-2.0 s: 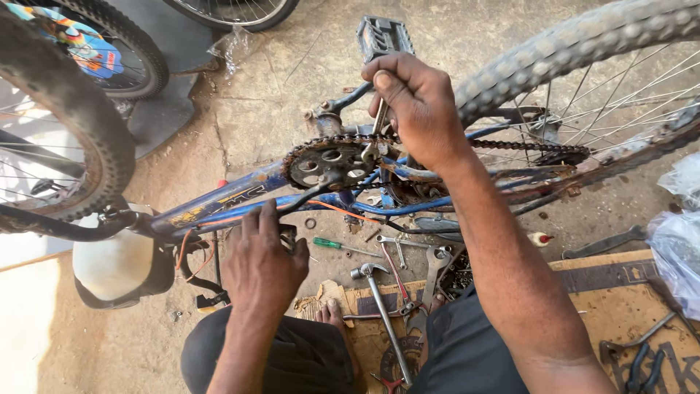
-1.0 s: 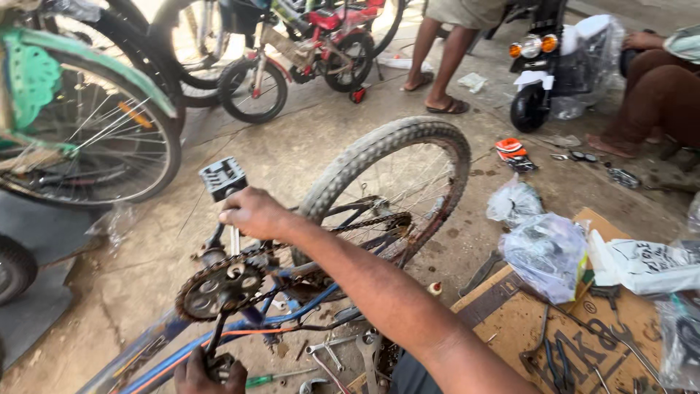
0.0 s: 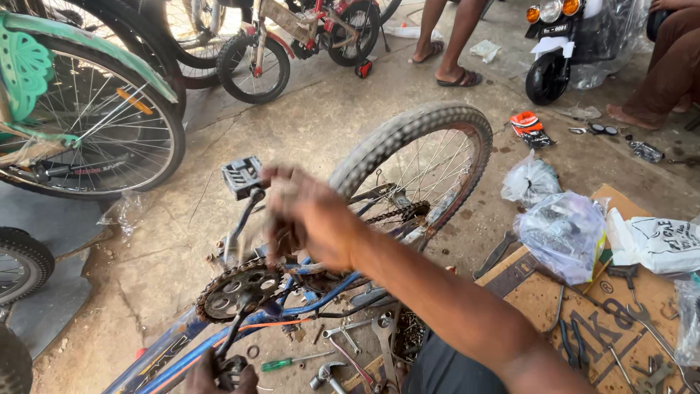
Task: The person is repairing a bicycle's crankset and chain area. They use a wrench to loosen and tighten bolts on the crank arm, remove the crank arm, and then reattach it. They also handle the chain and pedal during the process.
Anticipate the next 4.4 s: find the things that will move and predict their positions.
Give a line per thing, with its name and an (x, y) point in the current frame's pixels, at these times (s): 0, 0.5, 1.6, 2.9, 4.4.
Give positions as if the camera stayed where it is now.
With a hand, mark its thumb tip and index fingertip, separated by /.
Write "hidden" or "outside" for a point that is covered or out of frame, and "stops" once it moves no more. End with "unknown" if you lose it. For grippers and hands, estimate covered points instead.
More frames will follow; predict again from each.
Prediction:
small silver wrench: (252, 235) (478, 267) hidden hidden hidden
green-handled screwdriver: (294, 360) (294, 360) (287, 364) outside (195, 336)
bicycle crankset with pedals: (241, 291) (243, 335) (222, 307) (211, 300) (223, 292)
left hand: (244, 369)/(207, 350) (375, 357)/(330, 329) (184, 388)/(162, 380) (180, 351)/(158, 337) (194, 372)/(176, 347)
right hand: (276, 203)/(260, 186) (480, 232)/(468, 222) (299, 361)/(295, 350) outside (251, 337)/(250, 321)

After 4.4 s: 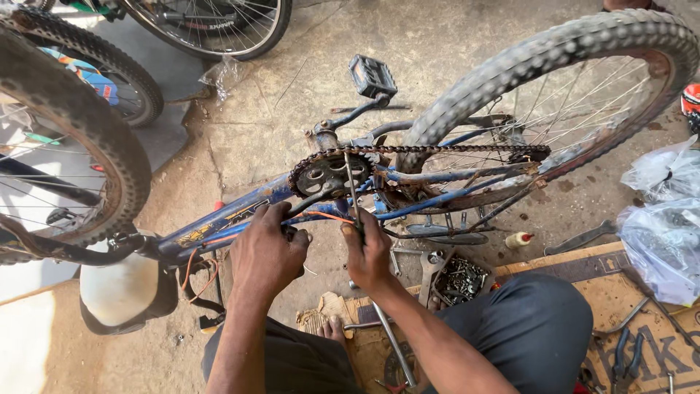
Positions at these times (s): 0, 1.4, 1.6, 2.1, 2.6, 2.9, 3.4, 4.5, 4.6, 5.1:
green-handled screwdriver: (353, 197) (417, 213) (387, 231) (321, 273) stops
bicycle crankset with pedals: (331, 175) (340, 179) (335, 182) (332, 176) (342, 175) (342, 175) (342, 175) (354, 179) (357, 177) (344, 166)
rusty bicycle chain: (427, 149) (427, 149) (427, 149) (448, 170) (457, 175) (482, 176) (396, 179) (608, 184) (590, 184) (570, 181)
bicycle rear wheel with dusty knobby tire: (530, 120) (542, 126) (543, 128) (541, 144) stops
left hand: (300, 233)/(286, 206) (404, 221)/(385, 213) (408, 220)/(390, 210) (323, 207)/(317, 201) (326, 204)/(318, 203) (360, 204)/(357, 196) (354, 211)/(352, 208) (437, 234)/(442, 205) (439, 227)/(441, 201) (439, 204)/(444, 185)
right hand: (348, 225)/(349, 211) (415, 245)/(414, 236) (397, 264)/(394, 259) (395, 272)/(398, 256) (447, 194)/(449, 183) (391, 188)/(395, 158) (399, 177)/(387, 163) (664, 116)/(676, 103) (659, 116)/(667, 106) (638, 141)/(648, 132)

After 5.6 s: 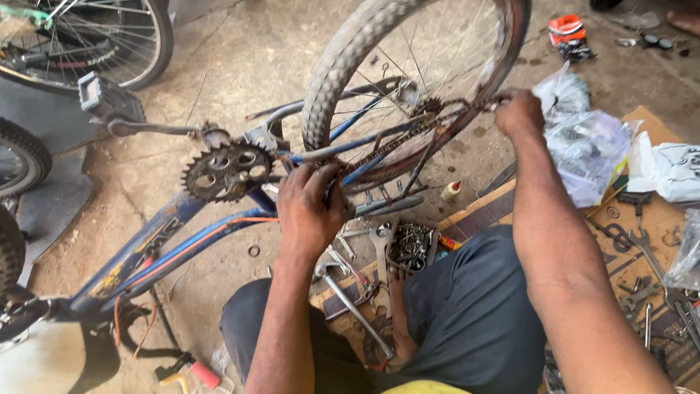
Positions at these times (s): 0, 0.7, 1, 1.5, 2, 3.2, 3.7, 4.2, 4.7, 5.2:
rusty bicycle chain: (413, 131) (412, 192) (385, 221) (403, 217) (408, 200) (411, 192) (411, 189) (421, 172) stops
small oil bottle with red nozzle: (451, 190) (451, 190) (451, 190) (451, 190) (451, 190) (451, 190) (451, 190) (451, 190) (455, 199) (466, 181)
left hand: (338, 182)/(338, 167) (343, 266)/(342, 247) (325, 262)/(331, 258) (347, 193)/(349, 175) (365, 167)/(363, 158) (374, 183)/(359, 150) (377, 188)/(357, 150) (372, 188)/(355, 153) (374, 185)/(358, 154) (378, 182)/(364, 151)
right hand: (499, 104)/(500, 93) (502, 112)/(494, 104) (491, 166)/(490, 156) (429, 158)/(437, 147) (416, 157)/(422, 154) unknown

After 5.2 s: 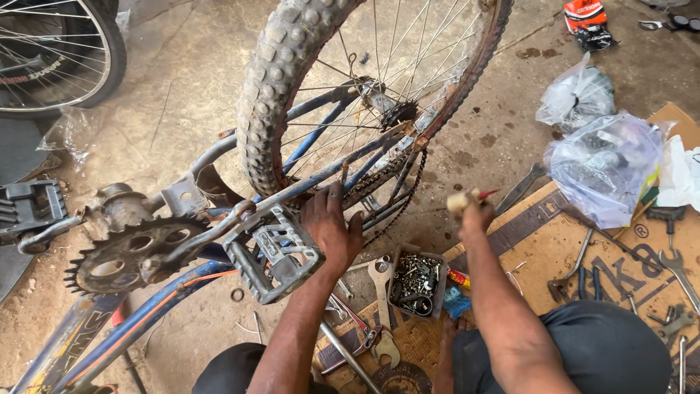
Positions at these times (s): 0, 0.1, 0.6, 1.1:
small oil bottle with red nozzle: (464, 200) (476, 180) (513, 115) (496, 104)
right hand: (473, 188)/(473, 192) (504, 166)/(491, 168) (525, 120)/(533, 89) (506, 93)/(527, 63)

